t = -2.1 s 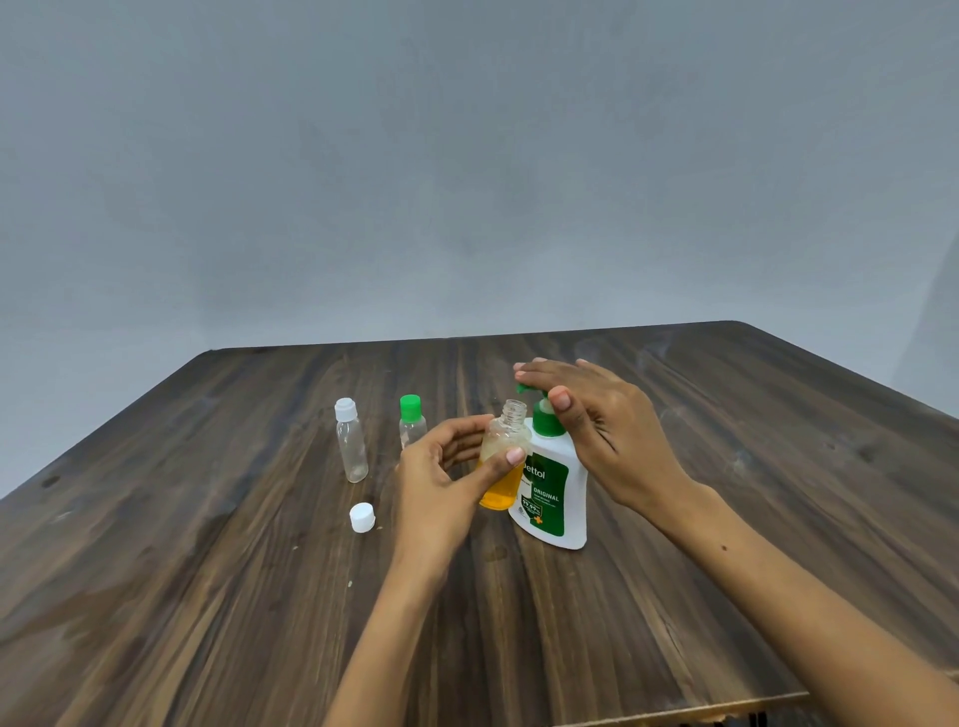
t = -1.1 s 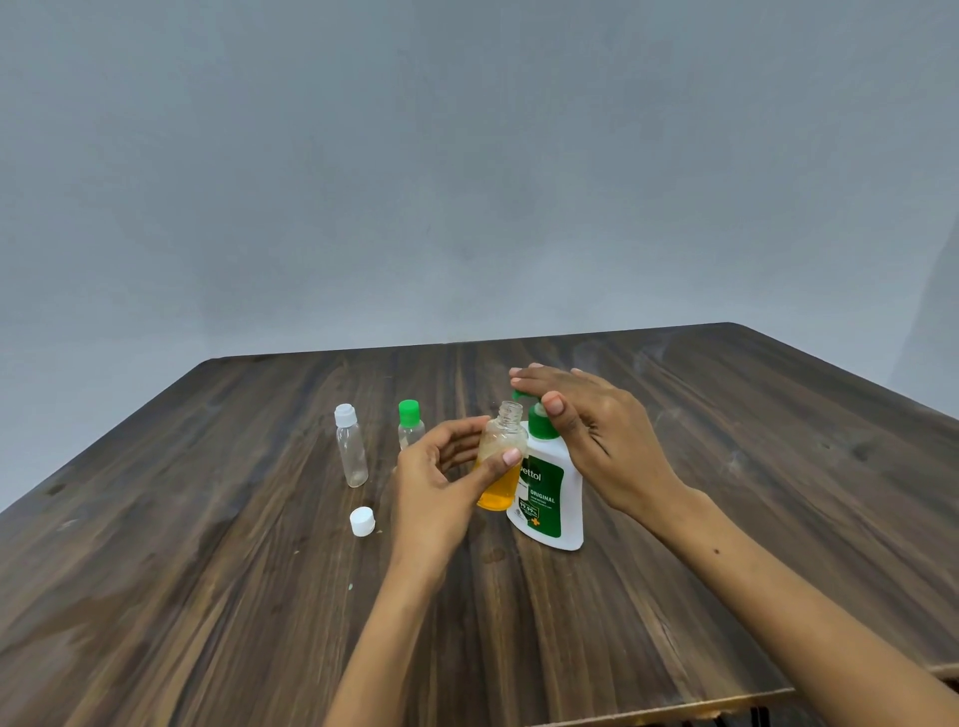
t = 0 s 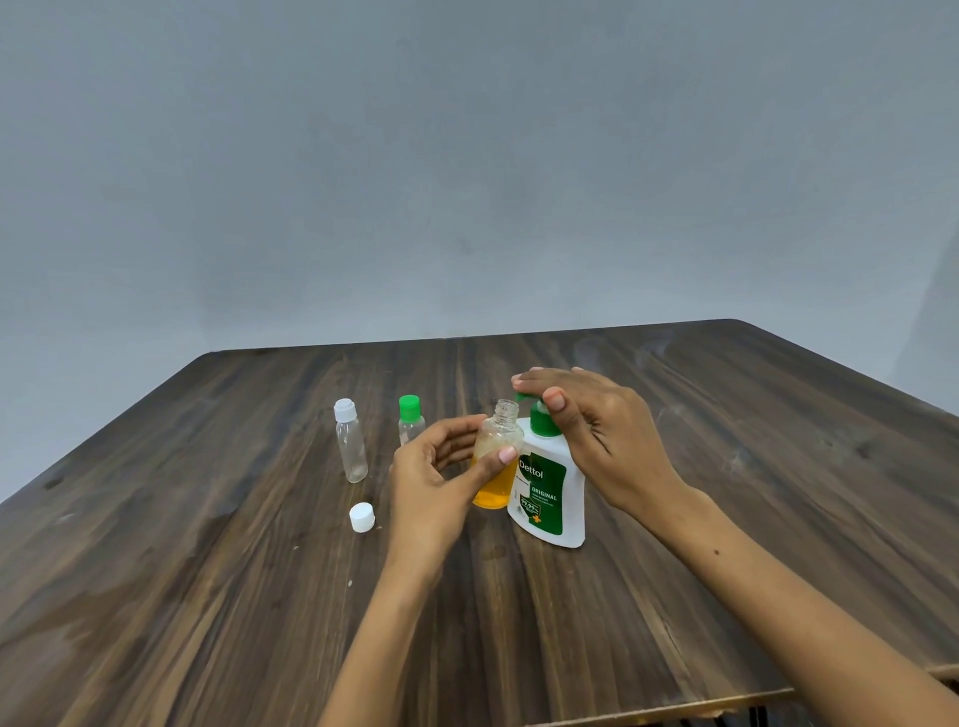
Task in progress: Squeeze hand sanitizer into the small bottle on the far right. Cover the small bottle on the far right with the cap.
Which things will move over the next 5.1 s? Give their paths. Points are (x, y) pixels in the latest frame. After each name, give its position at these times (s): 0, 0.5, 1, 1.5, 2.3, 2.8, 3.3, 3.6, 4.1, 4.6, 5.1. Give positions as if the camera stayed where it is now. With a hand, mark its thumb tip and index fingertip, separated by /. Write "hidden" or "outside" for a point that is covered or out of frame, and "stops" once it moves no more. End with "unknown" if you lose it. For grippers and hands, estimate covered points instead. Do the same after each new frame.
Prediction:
small clear bottle with amber liquid: (498, 456) (497, 454) (501, 455) (501, 454) (500, 459) (361, 517) (277, 567) (324, 564) (369, 573) stops
white bottle cap: (361, 517) (361, 517) (361, 517) (361, 517) (361, 517) (361, 520) (361, 523) (406, 540) (382, 497) (357, 525) (351, 536)
left hand: (512, 449)/(488, 415) (512, 447)/(488, 414) (515, 449)/(492, 416) (516, 449)/(492, 415) (516, 458)/(492, 420) (377, 519)/(326, 461) (297, 566)/(247, 517) (341, 563)/(300, 513) (387, 579)/(358, 530) stops
right hand: (556, 381)/(516, 387) (558, 372)/(514, 373) (554, 379)/(515, 382) (558, 373)/(515, 375) (555, 389)/(518, 365) (419, 476)/(408, 457) (370, 516)/(338, 510) (410, 541)/(400, 541) (390, 503)/(385, 481) (360, 539)/(353, 500) (363, 538)/(343, 508)

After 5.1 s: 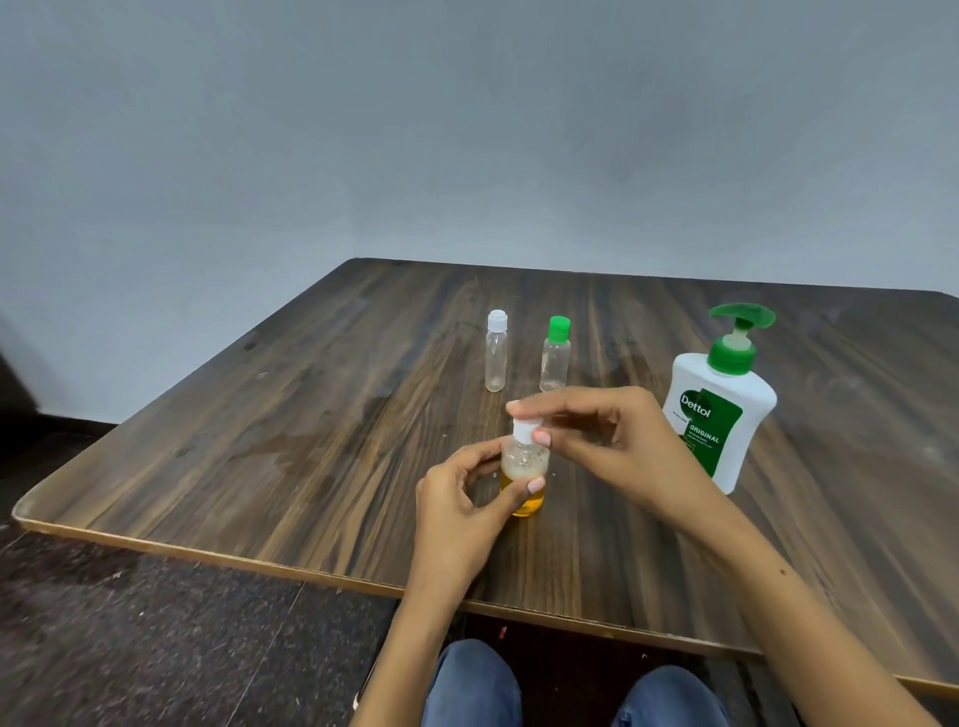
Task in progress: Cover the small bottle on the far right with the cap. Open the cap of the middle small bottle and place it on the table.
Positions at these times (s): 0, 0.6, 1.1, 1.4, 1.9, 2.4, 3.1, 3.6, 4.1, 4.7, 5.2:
small clear bottle with amber liquid: (524, 471) (526, 472) (525, 472) (526, 472) (526, 472) (527, 473) (531, 471) (558, 449) (617, 380) (617, 367) (617, 367)
white bottle cap: (527, 429) (530, 425) (527, 430) (530, 430) (527, 435) (528, 436) (534, 429) (561, 407) (621, 345) (621, 336) (621, 336)
left hand: (541, 480)/(516, 434) (539, 480)/(519, 436) (540, 479)/(517, 436) (541, 480)/(520, 439) (540, 479)/(517, 439) (544, 481)/(519, 439) (546, 480)/(526, 441) (568, 457)/(548, 423) (628, 379)/(603, 361) (581, 366)/(557, 343) (571, 352)/(537, 301)
right hand: (534, 434)/(517, 403) (517, 436)/(516, 404) (527, 435)/(510, 407) (527, 429)/(510, 399) (531, 441)/(511, 407) (527, 438)/(506, 414) (526, 445)/(521, 409) (622, 438)/(620, 393) (651, 441)/(652, 400) (638, 441)/(636, 403) (627, 452)/(614, 411)

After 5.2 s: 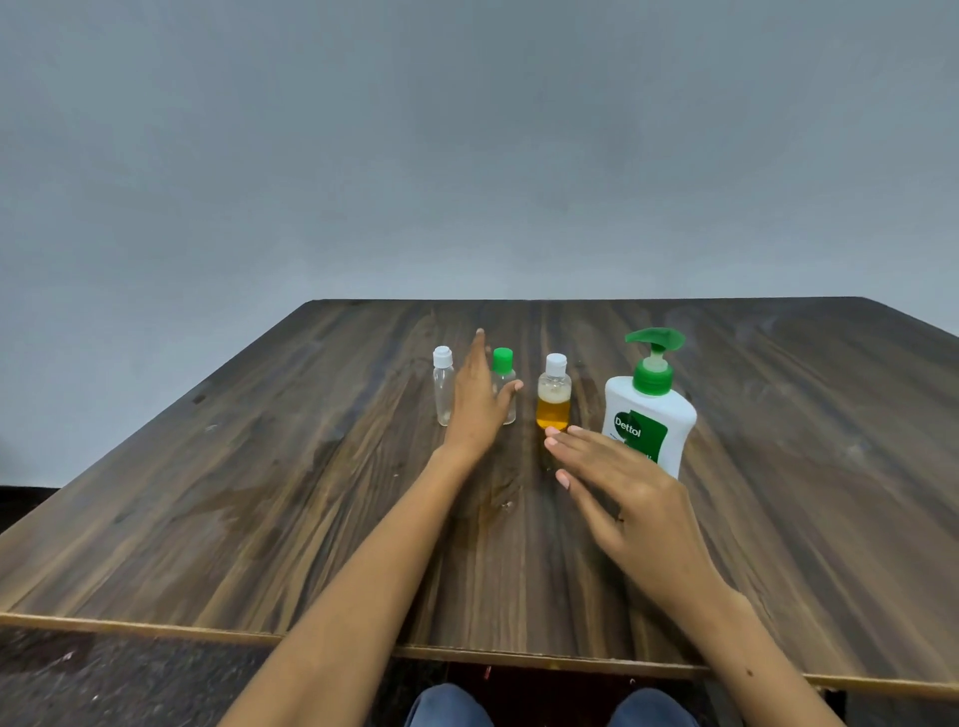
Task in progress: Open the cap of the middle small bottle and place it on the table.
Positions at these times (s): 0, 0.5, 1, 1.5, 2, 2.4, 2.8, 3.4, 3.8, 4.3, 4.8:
small clear plastic bottle: (505, 396) (510, 452) (515, 497) stops
green bottle cap: (502, 360) (510, 408) (515, 449) (516, 448) (516, 448) (516, 449) (515, 449) (512, 450) (515, 449) stops
left hand: (517, 381)/(482, 334) (528, 439)/(509, 408) (520, 486)/(518, 453) (531, 491)/(516, 456) (531, 492)/(519, 458) (529, 491)/(520, 460) (522, 491)/(519, 461) (537, 489)/(521, 459) stops
right hand: (563, 478)/(548, 438) (557, 474)/(546, 437) (505, 462)/(512, 434) (495, 455)/(511, 438) (505, 459)/(514, 432) (509, 462)/(522, 423) (500, 461)/(511, 425) (506, 452)/(498, 430) (505, 460)/(485, 432) (512, 467)/(492, 443) (496, 455)/(502, 433)

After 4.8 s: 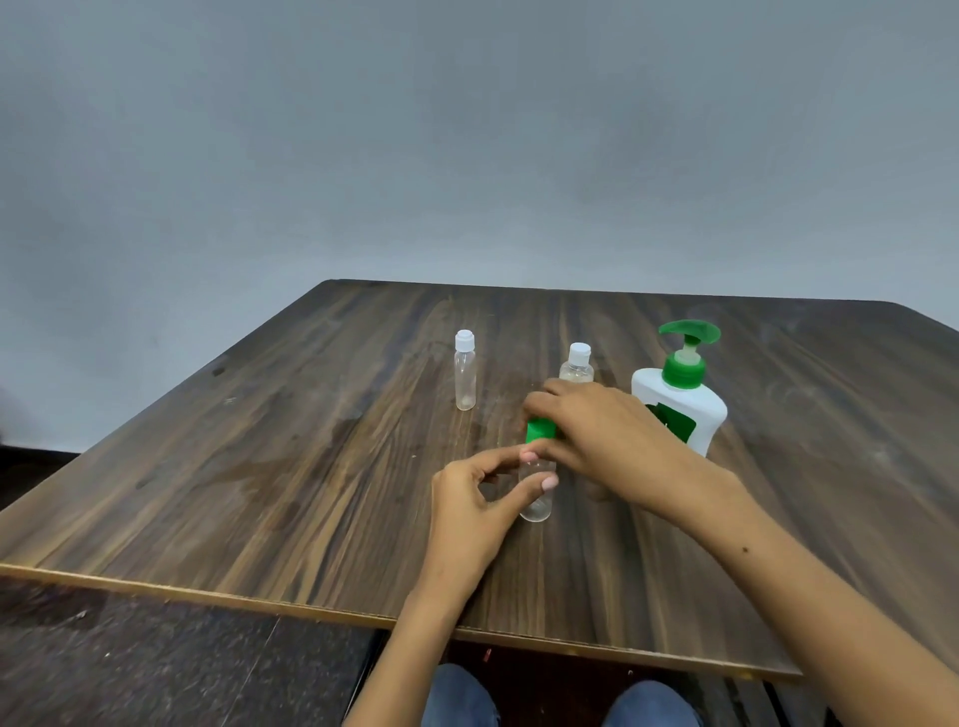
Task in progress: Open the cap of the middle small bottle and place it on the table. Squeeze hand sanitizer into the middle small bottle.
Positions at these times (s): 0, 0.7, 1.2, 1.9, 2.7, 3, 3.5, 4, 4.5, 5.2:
small clear plastic bottle: (535, 484) (494, 475) (493, 474) (571, 422) (630, 387) (633, 386) (630, 379) (632, 386) stops
green bottle cap: (541, 430) (516, 427) stops
left hand: (555, 476)/(541, 448) (508, 474)/(495, 442) (508, 476)/(491, 441) (591, 415)/(576, 389) (660, 374)/(637, 351) (672, 378)/(638, 347) (666, 368)/(641, 344) (665, 375)/(643, 352) stops
right hand: (518, 442)/(524, 421) (502, 434)/(514, 426) (528, 435)/(532, 412) (710, 359)/(712, 307) (712, 347)/(673, 305) (702, 338)/(661, 303) (699, 339)/(659, 308) (705, 336)/(658, 318) (709, 335)/(656, 325) (715, 329)/(655, 328)

